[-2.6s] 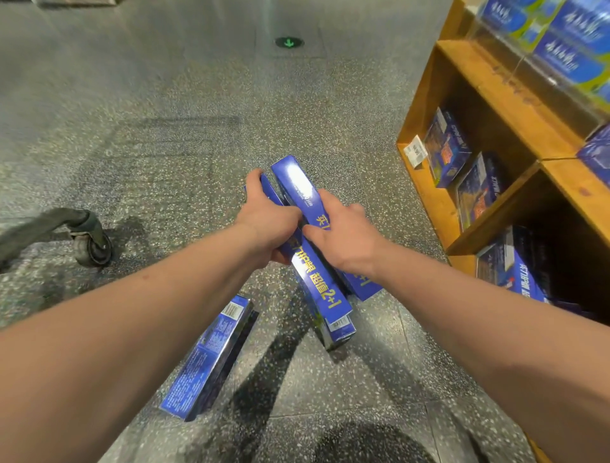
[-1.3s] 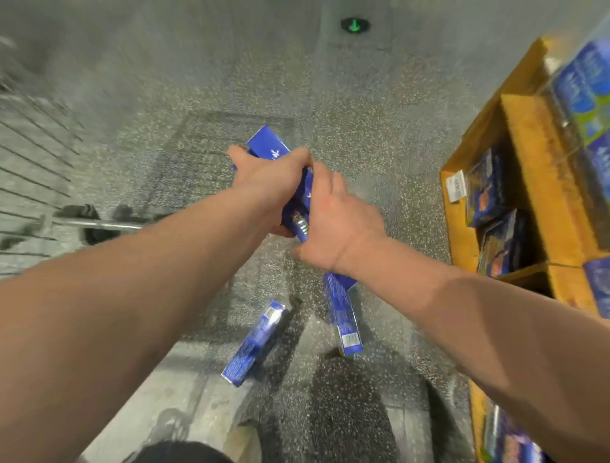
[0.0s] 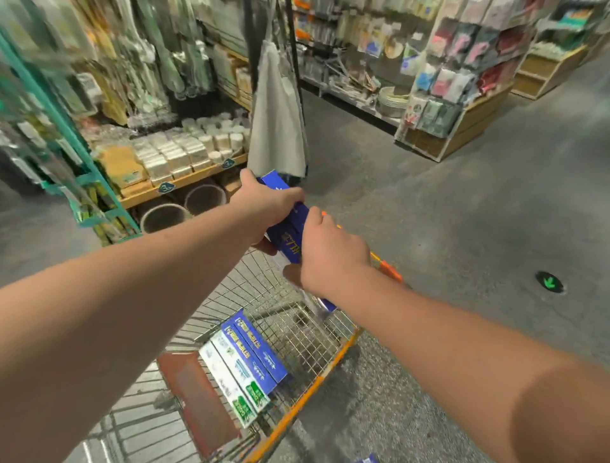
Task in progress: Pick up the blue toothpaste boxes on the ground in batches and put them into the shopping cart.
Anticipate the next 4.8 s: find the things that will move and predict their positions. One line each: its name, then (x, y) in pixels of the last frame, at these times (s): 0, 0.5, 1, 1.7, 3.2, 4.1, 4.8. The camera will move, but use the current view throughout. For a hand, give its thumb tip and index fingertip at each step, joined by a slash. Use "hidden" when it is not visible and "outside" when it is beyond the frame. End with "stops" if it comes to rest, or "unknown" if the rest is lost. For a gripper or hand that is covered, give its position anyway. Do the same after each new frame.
pair of blue toothpaste boxes with yellow lettering: (294, 239) (266, 270) (273, 312) (280, 330) (274, 344) (273, 325) (273, 325)
left hand: (306, 194)/(265, 188) (266, 233)/(237, 237) (275, 279)/(252, 277) (281, 294)/(262, 288) (273, 304)/(258, 286) (397, 332)/(378, 297) outside
right hand: (286, 268)/(315, 219) (269, 288)/(278, 249) (284, 318)/(284, 297) (271, 338)/(288, 303) (266, 332)/(285, 305) (398, 372)/(429, 313) outside

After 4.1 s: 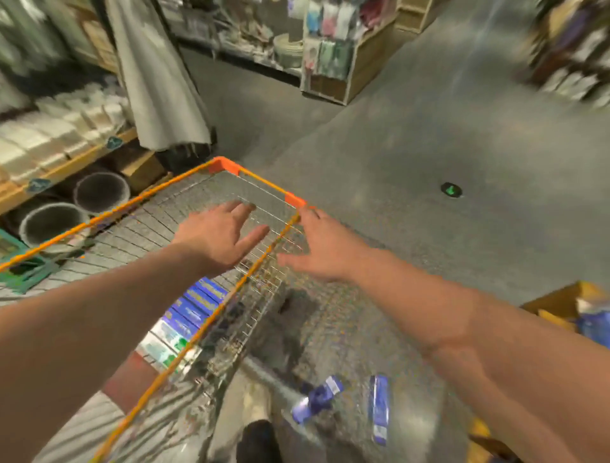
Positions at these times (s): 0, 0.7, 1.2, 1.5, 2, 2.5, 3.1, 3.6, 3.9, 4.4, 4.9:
blue toothpaste box with barcode: (316, 399) (316, 399) (316, 399) (317, 399) (316, 398) (319, 394) (340, 383) (351, 368) (370, 348) (280, 247) (177, 159)
left hand: (268, 225)/(254, 205) (390, 370)/(375, 338) (344, 406)/(337, 383) (332, 405)/(325, 382) (326, 405)/(323, 385) (329, 389)/(322, 382) (342, 371)/(337, 372) (348, 351)/(339, 354) (364, 310)/(336, 305) (240, 189)/(189, 207) (141, 107)/(123, 125)
right hand: (277, 260)/(300, 204) (409, 379)/(431, 343) (359, 403)/(371, 389) (344, 394)/(353, 386) (326, 387)/(324, 394) (324, 383)/(318, 389) (342, 369)/(330, 376) (350, 348)/(335, 359) (362, 313)/(344, 337) (296, 325)/(308, 261) (195, 203)/(212, 156)

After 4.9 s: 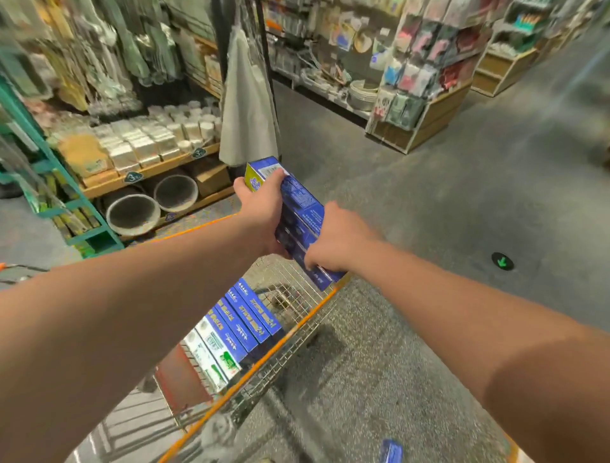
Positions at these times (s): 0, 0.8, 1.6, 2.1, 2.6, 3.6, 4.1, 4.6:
blue toothpaste box with barcode: (297, 220) (273, 251) (267, 286) (267, 293) (270, 298) stops
left hand: (286, 177)/(265, 184) (261, 232)/(255, 243) (266, 277)/(252, 274) (265, 281)/(260, 275) (266, 286)/(261, 279) (295, 233)/(283, 221) (399, 283)/(387, 249) (608, 461)/(586, 402)
right hand: (307, 263)/(326, 223) (286, 271)/(290, 254) (281, 305)/(282, 290) (265, 297)/(278, 291) (266, 294)/(279, 302) (304, 237)/(315, 226) (411, 294)/(427, 270) outside

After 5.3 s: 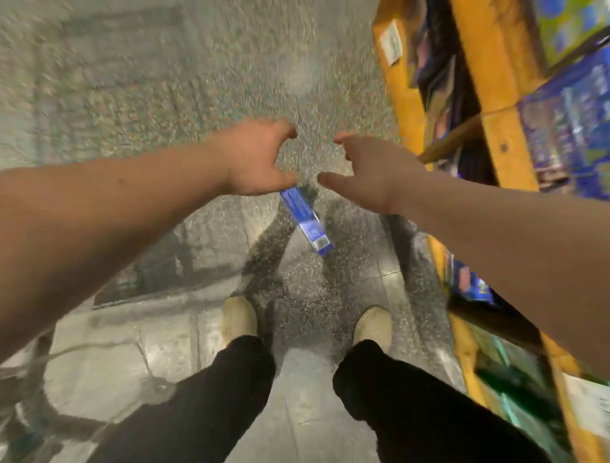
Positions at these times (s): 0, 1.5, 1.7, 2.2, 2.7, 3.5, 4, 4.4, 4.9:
blue toothpaste box with barcode: (306, 220) (307, 205) (306, 199) outside hidden hidden hidden outside outside
left hand: (299, 177)/(286, 134) (289, 208)/(296, 187) (281, 197)/(284, 182) unknown
right hand: (318, 174)/(339, 135) (321, 231)/(325, 212) (324, 223)/(326, 198) unknown

